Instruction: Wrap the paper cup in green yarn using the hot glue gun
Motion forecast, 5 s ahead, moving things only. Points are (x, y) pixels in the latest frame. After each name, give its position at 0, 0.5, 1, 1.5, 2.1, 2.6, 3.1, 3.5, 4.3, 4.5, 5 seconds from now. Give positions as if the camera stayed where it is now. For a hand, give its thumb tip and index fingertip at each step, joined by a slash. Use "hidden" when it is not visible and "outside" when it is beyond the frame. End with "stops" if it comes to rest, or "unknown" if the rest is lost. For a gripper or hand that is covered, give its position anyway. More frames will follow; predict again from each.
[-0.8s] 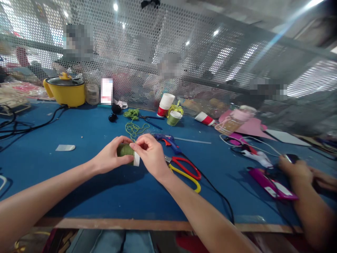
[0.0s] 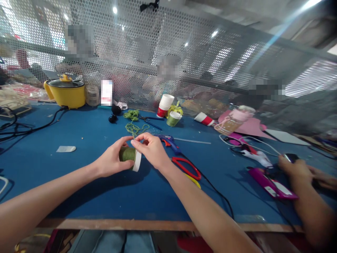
paper cup wrapped in green yarn: (130, 157) (132, 162) (130, 157) (128, 153) (126, 148) stops
blue hot glue gun: (168, 142) (168, 142) (168, 142) (170, 136) (161, 145) (158, 150) (156, 152) (158, 149) (158, 149) (157, 149) (155, 151)
loose green yarn: (135, 130) (128, 132) (132, 130) stops
left hand: (132, 160)/(134, 139) (134, 164)/(137, 145) (133, 158)/(130, 130) (130, 157)/(128, 127) (127, 152)/(124, 124) stops
right hand: (132, 141)/(134, 144) (119, 121)/(123, 122) (164, 129)/(166, 133) (169, 143)/(170, 138) (155, 152)/(157, 155) (154, 156)/(155, 159) (154, 158)/(157, 162) (156, 155)/(158, 159) (158, 155)/(158, 158) (158, 155)/(158, 160) (156, 157)/(160, 164)

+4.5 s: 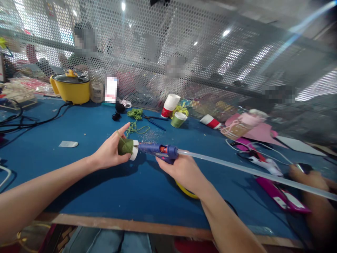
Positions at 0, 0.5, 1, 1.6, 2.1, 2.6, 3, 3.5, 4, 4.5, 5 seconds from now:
blue hot glue gun: (163, 150) (161, 152) (161, 152) (164, 147) (163, 149) (161, 153) (161, 154) (162, 152) (160, 154) (176, 132) (167, 138)
right hand: (160, 156)/(161, 161) (159, 158)/(162, 165) (159, 159)/(162, 165) (159, 155)/(163, 162) (160, 155)/(162, 160) (159, 160)/(162, 167) (158, 159)/(162, 166) (159, 159)/(162, 166) (158, 160)/(161, 167) (169, 137)/(172, 142) (168, 135)/(172, 142)

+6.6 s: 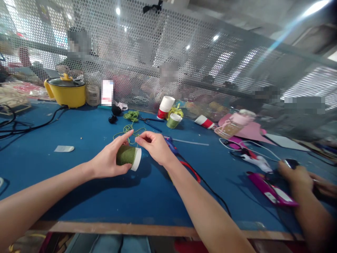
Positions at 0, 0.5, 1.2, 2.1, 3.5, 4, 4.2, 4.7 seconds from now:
left hand: (127, 163)/(133, 131) (127, 164)/(135, 131) (131, 159)/(133, 131) (131, 151)/(130, 142) (130, 156)/(130, 147) (131, 164)/(133, 138) (130, 158)/(129, 131) (128, 157)/(127, 129)
right hand: (134, 138)/(138, 143) (133, 140)/(138, 145) (133, 139)/(138, 142) (134, 139)/(136, 142) (126, 141)/(127, 142) (121, 122)/(123, 128) (158, 125)/(159, 131) (167, 145)/(167, 143)

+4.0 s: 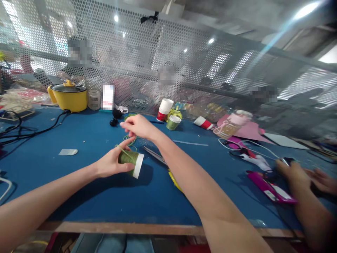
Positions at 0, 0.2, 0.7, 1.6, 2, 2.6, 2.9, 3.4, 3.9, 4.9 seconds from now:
paper cup wrapped in green yarn: (131, 162) (130, 158) (128, 156) (123, 149) (123, 149) (124, 149) stops
blue hot glue gun: (169, 146) (169, 146) (167, 141) (157, 148) (155, 153) (155, 152) (155, 153) (158, 151) (159, 149) (157, 153)
left hand: (133, 165)/(134, 140) (132, 160)/(130, 134) (130, 158)/(128, 132) (125, 152)/(123, 127) (126, 152)/(122, 127) (126, 153)/(123, 127) (126, 154)/(123, 127) (126, 157)/(128, 129) (127, 159)/(131, 131) (127, 156)/(125, 128)
right hand: (122, 125)/(124, 131) (158, 128)/(159, 133) (167, 146)/(167, 145) (152, 158)/(154, 159) (151, 160)/(151, 161) (152, 161)/(152, 162) (153, 161)/(152, 162) (155, 157)/(155, 160) (155, 155)/(156, 158) (155, 159)/(156, 162)

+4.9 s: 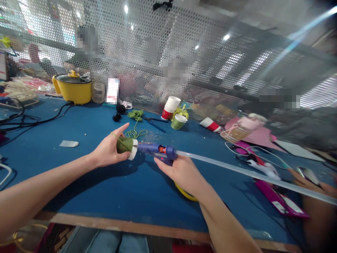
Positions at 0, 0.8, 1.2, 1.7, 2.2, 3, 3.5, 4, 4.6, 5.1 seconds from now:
paper cup wrapped in green yarn: (127, 147) (127, 147) (129, 149) (130, 149) (129, 149) (127, 147) (128, 148) (129, 152) (131, 155) (133, 157)
blue hot glue gun: (162, 151) (161, 152) (164, 148) (164, 147) (164, 148) (172, 133) (164, 140) (174, 145) stops
loose green yarn: (135, 134) (135, 133) (137, 133) (136, 134) (136, 133) (134, 133) (134, 132) (136, 126) (137, 136) (138, 136)
left hand: (128, 152)/(128, 123) (128, 151)/(128, 123) (129, 155)/(133, 125) (129, 156)/(133, 125) (129, 156)/(133, 126) (128, 153)/(129, 123) (128, 154)/(130, 124) (129, 157)/(135, 129) (131, 161)/(137, 131) (132, 164)/(139, 132)
right hand: (158, 157)/(158, 161) (157, 160)/(157, 164) (159, 154)/(160, 161) (159, 154)/(163, 163) (159, 154)/(161, 161) (168, 136)/(170, 144) (164, 139)/(167, 142) (126, 144)/(126, 147) (142, 136)/(145, 139) (141, 138)/(144, 141)

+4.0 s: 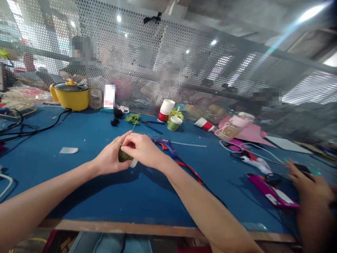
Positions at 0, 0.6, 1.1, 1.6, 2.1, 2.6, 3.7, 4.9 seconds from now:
paper cup wrapped in green yarn: (128, 155) (131, 158) (132, 159) (133, 158) (133, 157) (132, 155) (132, 162) (127, 150)
loose green yarn: (133, 130) (135, 140) (136, 139) (136, 138) (136, 137) (136, 138) (134, 138) (134, 134)
left hand: (128, 160)/(133, 133) (130, 164)/(134, 134) (131, 166)/(136, 135) (131, 167)/(138, 135) (135, 170)/(139, 136) (134, 160)/(133, 135) (135, 166)/(139, 152) (131, 148)/(131, 140)
right hand: (125, 147)/(125, 150) (139, 139)/(142, 142) (139, 141)/(142, 144) (138, 144)/(141, 146) (139, 143)/(144, 144) (139, 142)/(144, 143) (135, 143)/(138, 148) (134, 148)/(132, 149)

